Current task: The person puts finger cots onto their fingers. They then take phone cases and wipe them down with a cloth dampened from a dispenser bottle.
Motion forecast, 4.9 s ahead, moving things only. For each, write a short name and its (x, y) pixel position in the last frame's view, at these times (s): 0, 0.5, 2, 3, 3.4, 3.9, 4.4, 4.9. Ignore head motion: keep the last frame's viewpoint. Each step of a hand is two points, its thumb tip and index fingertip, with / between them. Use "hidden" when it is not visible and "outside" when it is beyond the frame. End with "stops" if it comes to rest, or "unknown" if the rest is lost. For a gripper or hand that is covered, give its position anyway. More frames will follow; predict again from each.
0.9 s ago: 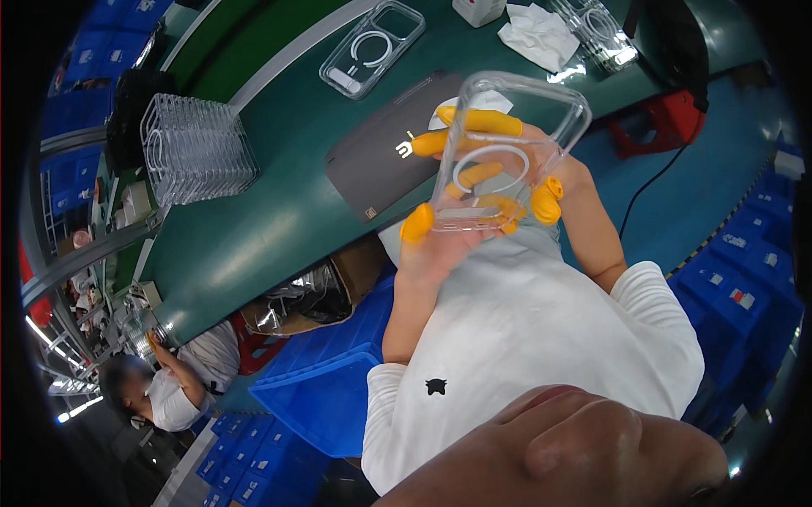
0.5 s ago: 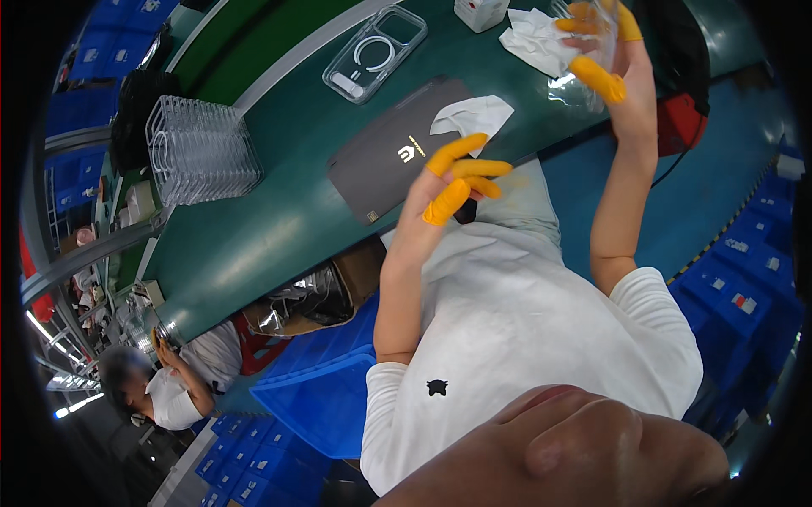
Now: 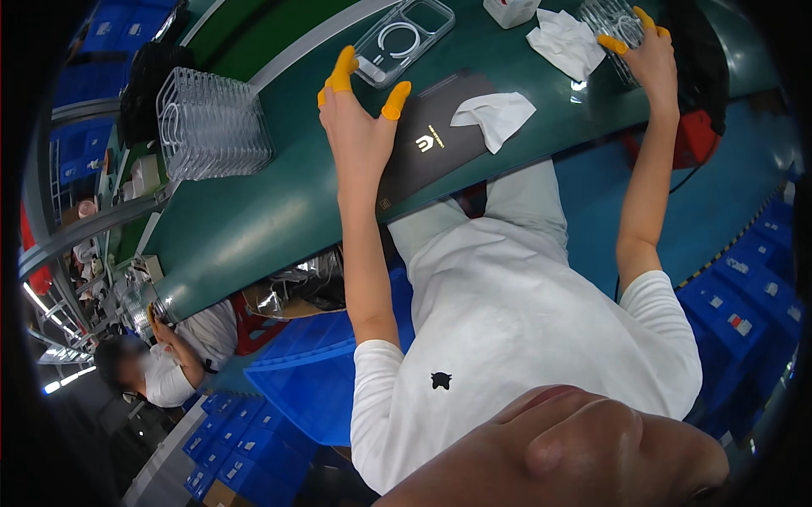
clear phone case with white ring and label: (400, 39) (397, 40) (421, 142) (415, 145) stops
white wiping cloth: (496, 117) (496, 117) hidden hidden (413, 177) (441, 162) (434, 161) (422, 156)
left hand: (405, 92)/(357, 58) (410, 67)/(354, 16) (432, 185)/(365, 140) (432, 186)/(354, 139) (433, 186)/(362, 140) (432, 185)/(363, 139) (431, 186)/(373, 141) (432, 187)/(372, 141)
right hand: (617, 40)/(643, 18) (570, 71)/(569, 53) outside outside (447, 164)/(425, 169) (484, 142)/(463, 149) (477, 143)/(467, 141) (471, 140)/(460, 138)

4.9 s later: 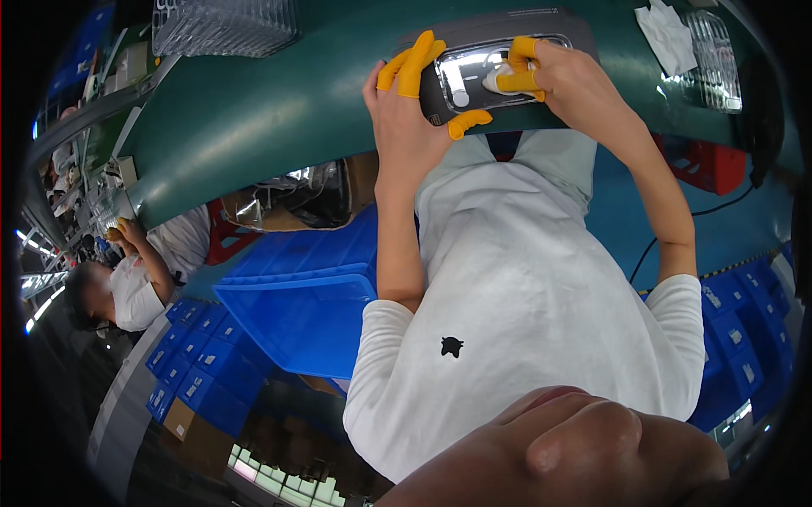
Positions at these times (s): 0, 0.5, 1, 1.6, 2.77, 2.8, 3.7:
white wiping cloth: (496, 80) (487, 89) (487, 96) (492, 95) (490, 96) (484, 97) (521, 47)
right hand: (542, 81)/(530, 75) (533, 88)/(508, 79) (530, 95)/(500, 92) (530, 99)/(509, 91) (530, 94)/(506, 86) (523, 95)/(502, 88) (550, 67)/(530, 50)

